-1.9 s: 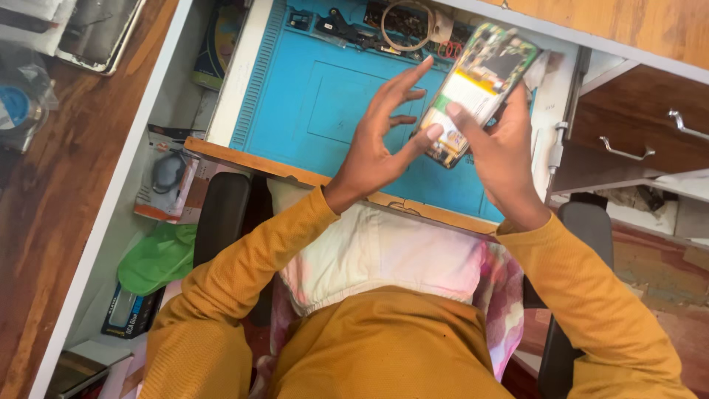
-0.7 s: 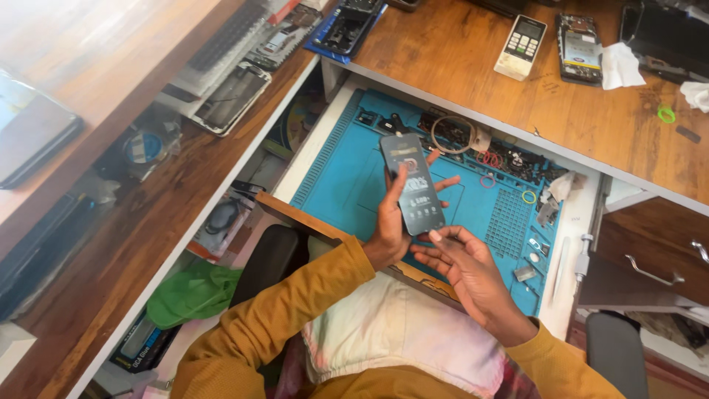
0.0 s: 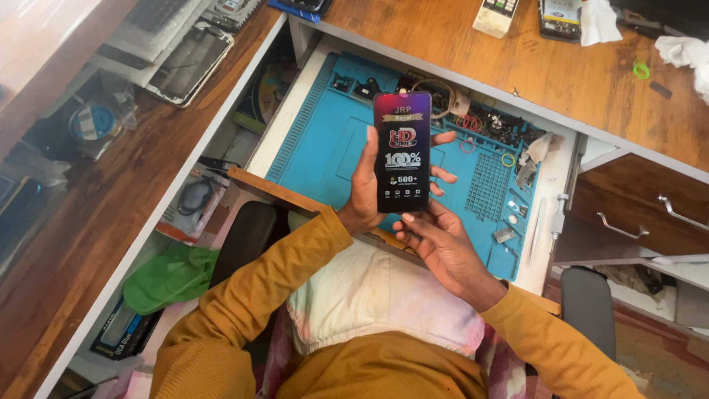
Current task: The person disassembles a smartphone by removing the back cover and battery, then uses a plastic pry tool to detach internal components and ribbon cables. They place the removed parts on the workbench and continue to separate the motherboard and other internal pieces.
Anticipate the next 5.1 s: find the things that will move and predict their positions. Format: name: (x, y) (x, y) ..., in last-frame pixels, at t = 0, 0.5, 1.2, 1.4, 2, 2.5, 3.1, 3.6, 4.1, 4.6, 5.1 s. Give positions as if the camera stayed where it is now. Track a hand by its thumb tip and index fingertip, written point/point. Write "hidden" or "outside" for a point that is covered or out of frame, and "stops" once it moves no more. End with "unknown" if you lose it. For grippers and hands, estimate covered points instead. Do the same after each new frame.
opened smartphone body with exposed battery and circuit board: (404, 153) (413, 155) (408, 155) (391, 161) (374, 171) (377, 175) (384, 179) (381, 177) (378, 172) (394, 163) (433, 154)
JRP phone display panel, black front and silver back: (403, 152) (412, 154) (403, 153) (385, 165) (366, 172) (372, 177) (381, 181) (377, 180) (373, 173) (390, 163) (421, 152)
left hand: (366, 119)/(445, 124) (387, 133)/(431, 119) (418, 152)/(417, 129) (384, 143)/(390, 136) (353, 139)/(377, 138) (367, 154)/(383, 150) (382, 164)/(388, 154) (376, 161)/(387, 152) (365, 142)/(387, 139) (393, 158)/(406, 137) (429, 180)/(431, 109)
right hand: (409, 217)/(405, 203) (411, 216)/(404, 204) (417, 205)/(423, 193) (412, 207)/(422, 192) (405, 214)/(403, 208) (404, 220)/(402, 212) (403, 224)/(405, 211) (406, 221)/(406, 212) (411, 210)/(404, 210) (406, 216)/(402, 182) (419, 208)/(444, 159)

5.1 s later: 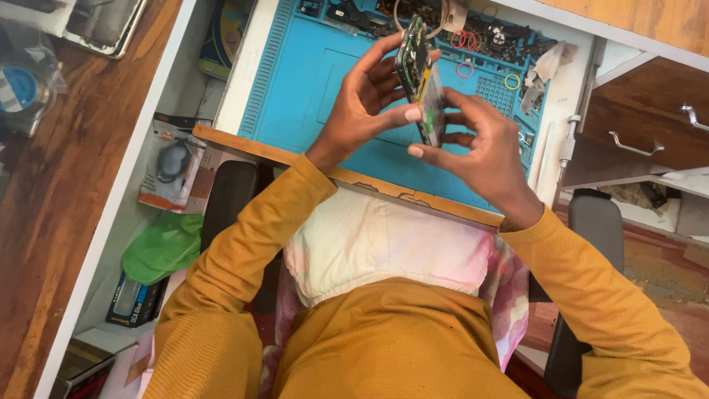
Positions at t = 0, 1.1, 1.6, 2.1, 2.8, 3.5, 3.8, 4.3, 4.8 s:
opened smartphone body with exposed battery and circuit board: (424, 84) (434, 108) (430, 108) (417, 117) (414, 117) (414, 106) (412, 106) (421, 99) (420, 99)
JRP phone display panel, black front and silver back: (411, 84) (422, 109) (422, 109) (411, 114) (407, 117) (400, 104) (393, 105) stops
left hand: (422, 116)/(419, 28) (437, 119)/(408, 57) (437, 118)/(419, 64) (424, 127)/(403, 61) (424, 127)/(390, 57) (405, 125)/(394, 43) (398, 134)/(392, 42) stops
right hand: (413, 150)/(438, 89) (428, 166)/(416, 138) (426, 169)/(415, 136) (421, 172)/(409, 135) (422, 173)/(408, 132) (414, 174)/(415, 116) (408, 178)/(414, 117) (410, 171)/(419, 110) (409, 172)/(419, 110)

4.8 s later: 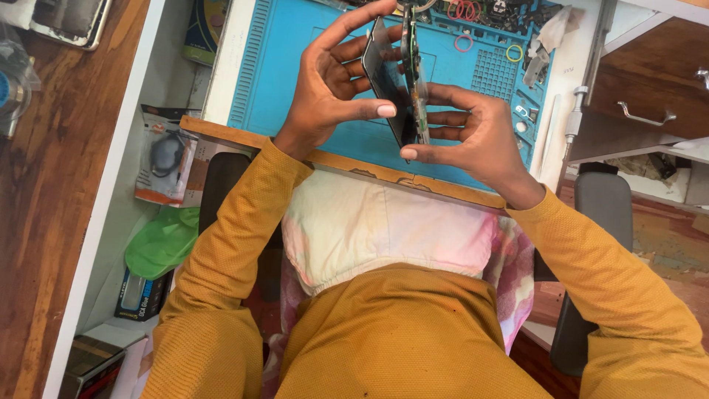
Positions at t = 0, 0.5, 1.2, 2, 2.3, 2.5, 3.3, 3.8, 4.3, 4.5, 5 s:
opened smartphone body with exposed battery and circuit board: (415, 78) (432, 69) (456, 86) (464, 77) (456, 77) stops
JRP phone display panel, black front and silver back: (388, 86) (381, 85) (368, 131) (386, 117) (404, 128) (408, 133) (414, 144) (413, 157) (406, 148) (409, 153) (403, 107)
left hand: (389, 114)/(381, 13) (383, 108)/(373, 7) (328, 133)/(396, 40) (337, 103)/(408, 27) (365, 109)/(423, 46) (373, 107)/(423, 57) (377, 112)/(428, 70) (373, 125)/(435, 80) (367, 120)/(436, 79) (373, 127)/(436, 79) (362, 60)/(410, 27)
right hand: (408, 156)/(416, 89) (421, 150)/(423, 84) (458, 133)/(484, 67) (468, 114)/(493, 53) (463, 102)/(485, 44) (407, 188)/(387, 118) (438, 240)/(387, 164) (432, 228)/(394, 153) (423, 224)/(382, 158) (433, 224)/(392, 141) (404, 183)/(402, 149)

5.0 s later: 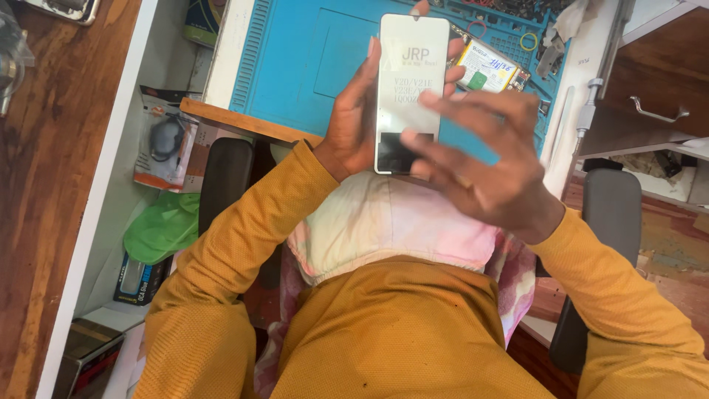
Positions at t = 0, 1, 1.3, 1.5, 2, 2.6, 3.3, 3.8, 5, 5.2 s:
JRP phone display panel, black front and silver back: (411, 95) (423, 119) (411, 129) (414, 134) (425, 157) (420, 185) (425, 175) (415, 180) (416, 170) (418, 171)
left hand: (370, 44)/(421, 10) (381, 53)/(452, 65) (375, 50)/(445, 42) (380, 45)/(453, 45) (400, 73)/(470, 96) (394, 77)/(421, 151) (396, 80)/(471, 104) (392, 78)/(465, 100) (388, 67)/(469, 99) (396, 68)/(478, 117)
right hand: (409, 174)/(409, 139) (416, 168)/(410, 84) (398, 196)/(386, 118) (413, 189)/(408, 178) (493, 108)/(483, 90) (412, 169)/(413, 160) (427, 159)/(434, 147) (411, 160)/(418, 149) (413, 160)/(420, 142) (417, 148)/(429, 136)

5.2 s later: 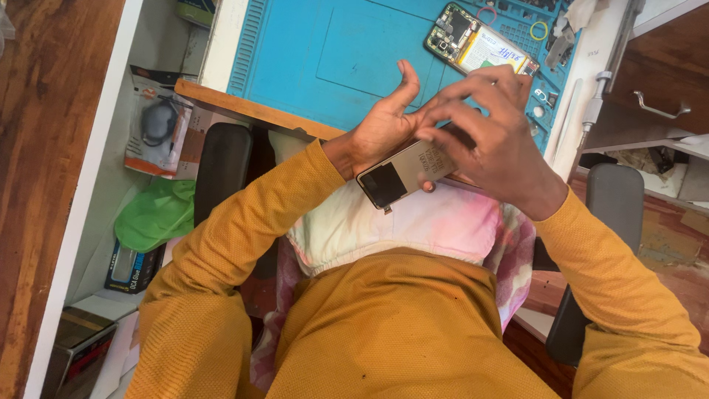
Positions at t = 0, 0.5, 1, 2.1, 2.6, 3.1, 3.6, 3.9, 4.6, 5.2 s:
opened smartphone body with exposed battery and circuit board: (481, 49) (481, 49) (481, 49) (481, 49) (481, 49) (477, 49) (482, 46) (506, 37) (456, 111) (436, 140)
JRP phone display panel, black front and silver back: (419, 162) (419, 163) (419, 159) (374, 69) (348, 46) (352, 48) (351, 51) stops
left hand: (400, 54)/(482, 108) (398, 55)/(479, 100) (404, 53)/(493, 85) (397, 14)/outside outside outside (371, 6)/outside (370, 16)/outside (378, 73)/(444, 45) (380, 132)/(389, 98)
right hand: (420, 139)/(432, 127) (427, 141)/(436, 129) (521, 64)/(526, 79) (583, 49)/(591, 24) (549, 51)/(552, 37) (460, 88)/(507, 40) (472, 78)/(516, 37) (524, 51)/(541, 53) (481, 125)/(480, 123) (441, 180)/(484, 142)

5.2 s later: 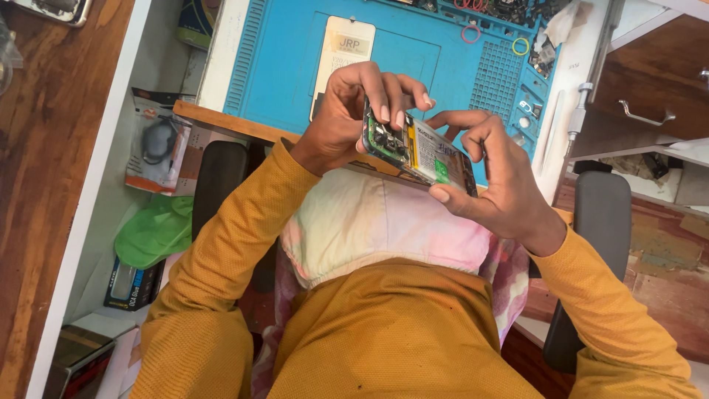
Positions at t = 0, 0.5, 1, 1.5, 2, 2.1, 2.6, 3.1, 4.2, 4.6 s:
opened smartphone body with exposed battery and circuit board: (421, 153) (418, 140) (429, 134) (394, 125) (420, 160) (419, 159) (422, 159) (418, 158) (409, 163) (415, 163)
left hand: (370, 146)/(379, 114) (390, 119)/(377, 98) (388, 83)/(419, 65) (343, 48)/(395, 25) (380, 87)/(434, 72) (384, 95)/(433, 71) (385, 98)/(403, 106) (385, 100)/(402, 111) (380, 91)/(380, 132) (386, 91)/(383, 131)
right hand: (432, 191)/(473, 153) (434, 175)/(464, 149) (474, 135)/(421, 120) (473, 116)/(462, 107) (456, 131)/(434, 116) (439, 145)/(427, 121) (448, 182)/(441, 155) (446, 177)/(442, 166) (397, 154)/(403, 135) (391, 159)/(397, 142)

